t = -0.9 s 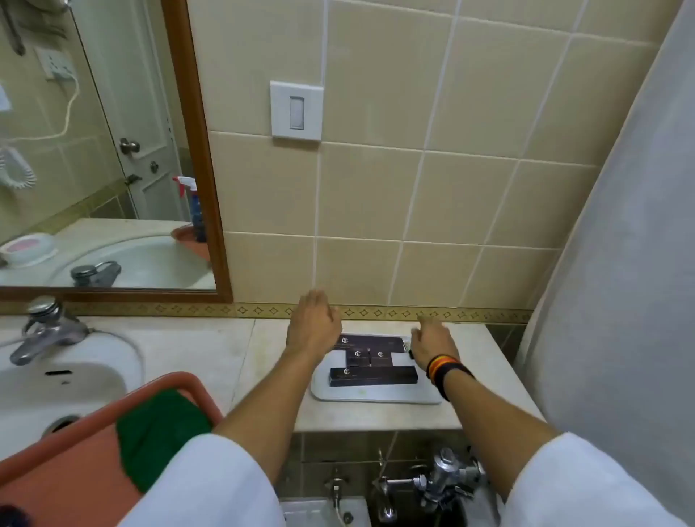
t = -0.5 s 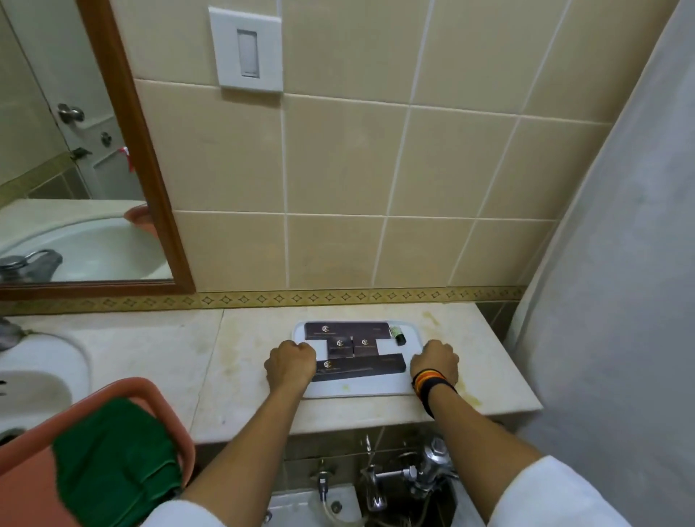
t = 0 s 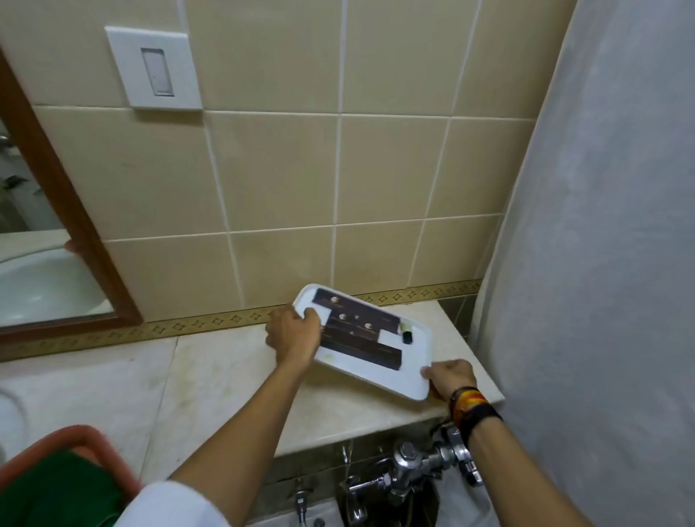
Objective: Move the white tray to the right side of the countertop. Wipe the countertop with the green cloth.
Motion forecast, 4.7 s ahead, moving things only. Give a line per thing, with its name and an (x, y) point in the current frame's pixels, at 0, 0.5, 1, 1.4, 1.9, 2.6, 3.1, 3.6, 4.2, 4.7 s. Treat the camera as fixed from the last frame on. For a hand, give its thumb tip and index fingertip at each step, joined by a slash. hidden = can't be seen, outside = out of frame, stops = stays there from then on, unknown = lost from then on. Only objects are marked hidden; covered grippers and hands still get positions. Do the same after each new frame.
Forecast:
white tray with toiletries: (364, 341) (463, 348) (463, 356) (458, 353) stops
green cloth: (60, 494) (60, 494) (60, 494) (60, 494) outside (328, 383) (405, 408) (381, 342) (298, 368) (192, 364)
left hand: (305, 313)/(299, 316) (421, 292)/(420, 289) (420, 308)/(417, 298) (266, 350)/(258, 325) (11, 500)/(3, 494) (286, 348)/(286, 331) (299, 378)/(293, 357) (297, 374)/(292, 352) (280, 357)/(275, 336) (203, 362)/(181, 345)
right hand: (423, 373)/(427, 373) (484, 404)/(485, 404) (478, 403)/(481, 410) (306, 385)/(309, 382) outside/(56, 496) (325, 385)/(338, 359) (374, 400)/(391, 382) (352, 325)/(367, 312) (300, 346)/(295, 335) (357, 348)/(362, 347)

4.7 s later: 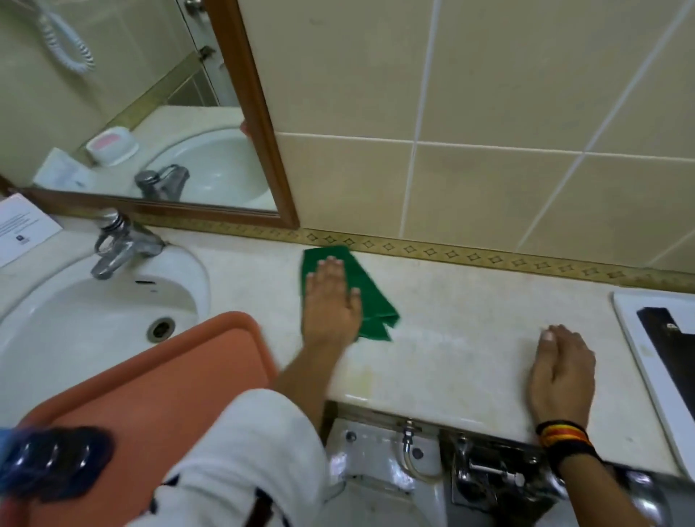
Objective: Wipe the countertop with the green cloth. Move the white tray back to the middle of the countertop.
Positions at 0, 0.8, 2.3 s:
white tray with toiletries: (668, 364) (668, 364) (455, 309)
green cloth: (345, 291) (336, 302) (294, 299)
left hand: (353, 288)/(334, 262) (346, 296)/(330, 266) (377, 278)/(365, 279)
right hand: (548, 337)/(548, 331) (543, 339)/(542, 334) (558, 353)/(562, 337)

